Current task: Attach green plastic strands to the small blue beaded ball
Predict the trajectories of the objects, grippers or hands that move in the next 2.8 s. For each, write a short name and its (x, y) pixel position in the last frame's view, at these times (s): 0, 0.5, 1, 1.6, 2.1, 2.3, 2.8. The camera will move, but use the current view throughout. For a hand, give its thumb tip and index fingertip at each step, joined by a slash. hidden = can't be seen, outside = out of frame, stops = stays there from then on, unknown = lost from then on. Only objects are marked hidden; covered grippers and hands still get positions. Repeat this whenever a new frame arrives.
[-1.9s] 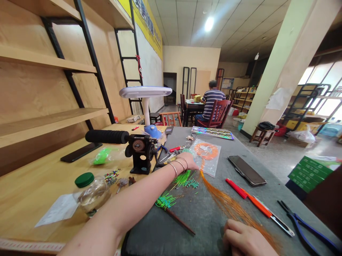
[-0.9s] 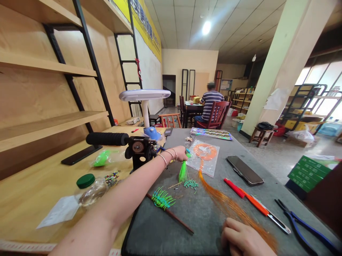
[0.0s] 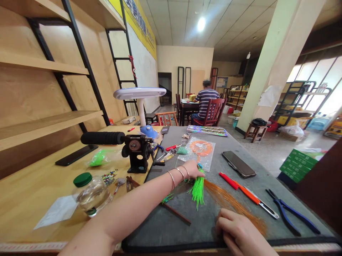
blue beaded ball on a stem: (200, 167) (193, 167) (195, 182) (189, 181) (184, 181) (182, 181) (177, 174)
red lighter: (229, 181) (229, 181) (229, 181) (229, 181) (229, 181) (230, 182) (228, 170)
left hand: (203, 177)/(198, 178) (198, 176)/(194, 177) (197, 194)/(194, 198) (204, 194)/(196, 197) (201, 188)/(196, 192) (199, 185)/(195, 189) (193, 174)/(193, 177)
right hand: (227, 232)/(222, 240) (226, 233)/(221, 241) (224, 233)/(218, 239) (208, 199)/(204, 200) (239, 193)/(236, 191) (238, 185)/(235, 184) (226, 174)/(225, 174)

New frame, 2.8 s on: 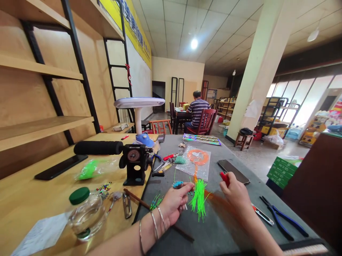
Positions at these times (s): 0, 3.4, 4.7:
red lighter: (225, 178) hidden (231, 194)
left hand: (195, 185)/(193, 187) (189, 182)/(192, 186) (198, 192)/(199, 195)

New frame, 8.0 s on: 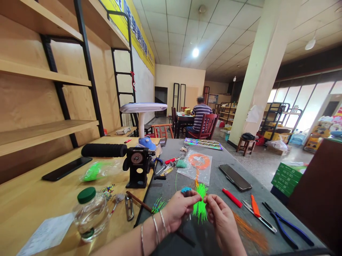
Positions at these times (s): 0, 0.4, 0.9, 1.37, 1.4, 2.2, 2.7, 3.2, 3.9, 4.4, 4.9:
blue beaded ball on a stem: (186, 191) (183, 187) (183, 187) (183, 187) (183, 187) (184, 187) (184, 186) (182, 184) stops
single green plastic strand: (203, 200) (196, 203) (192, 204) (192, 204) (192, 204) (192, 204) (193, 201) (192, 191) (188, 181) (190, 184) (190, 185)
left hand: (203, 196)/(198, 199) (195, 190)/(194, 196) (192, 191)/(194, 195) (193, 191)/(194, 196) (193, 191)/(194, 196) (195, 191)/(196, 195) (199, 192)/(196, 196) (198, 188)/(193, 192) stops
right hand: (207, 197)/(205, 203) (198, 198)/(197, 207) (195, 197)/(194, 206) (195, 197)/(194, 206) (195, 197)/(194, 206) (195, 197)/(194, 205) (196, 195)/(192, 201) (192, 199)/(193, 204) (192, 196)/(193, 202) (190, 197)/(192, 201) (190, 199)/(193, 201)

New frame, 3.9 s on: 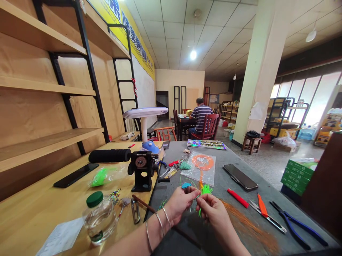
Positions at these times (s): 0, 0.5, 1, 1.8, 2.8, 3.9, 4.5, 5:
single green plastic strand: (192, 182) (194, 185) (194, 186) (200, 195) (198, 192) (198, 191) stops

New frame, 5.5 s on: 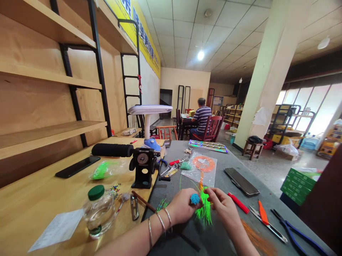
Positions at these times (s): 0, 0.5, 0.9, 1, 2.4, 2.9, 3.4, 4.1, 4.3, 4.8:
blue beaded ball on a stem: (195, 199) (195, 200) (207, 205) (206, 205) (197, 197) (188, 183) stops
left hand: (201, 205)/(201, 206) (205, 206)/(206, 203) (217, 210)/(218, 208) (217, 211)/(218, 210) (211, 205)/(210, 208) (205, 187)/(201, 191) (205, 186)/(200, 189) (203, 186)/(201, 189) stops
right hand: (206, 190)/(203, 194) (210, 193)/(208, 195) (223, 209)/(220, 206) (223, 210)/(220, 207) (215, 219)/(215, 207) (199, 218)/(196, 211) (201, 214)/(197, 218) (201, 216)/(197, 219) (201, 216)/(197, 219) (203, 213)/(200, 207)

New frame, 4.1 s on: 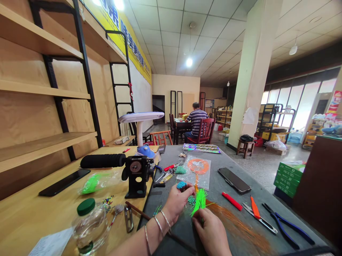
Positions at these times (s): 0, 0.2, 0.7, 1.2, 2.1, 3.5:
blue beaded ball on a stem: (181, 186) (181, 186) (182, 186) (190, 195) (191, 199) (192, 202)
red lighter: (232, 201) (232, 201) (232, 201) (228, 194) (219, 203) (215, 212)
left hand: (197, 187)/(195, 191) (197, 187)/(195, 191) (196, 189)/(194, 193) (198, 199)/(199, 202) (199, 199)/(200, 202) (200, 201)/(201, 204)
right hand: (197, 219)/(193, 222) (198, 218)/(194, 222) (199, 215)/(195, 209) (234, 198)/(230, 200) (215, 200)/(208, 202) (216, 197)/(209, 217)

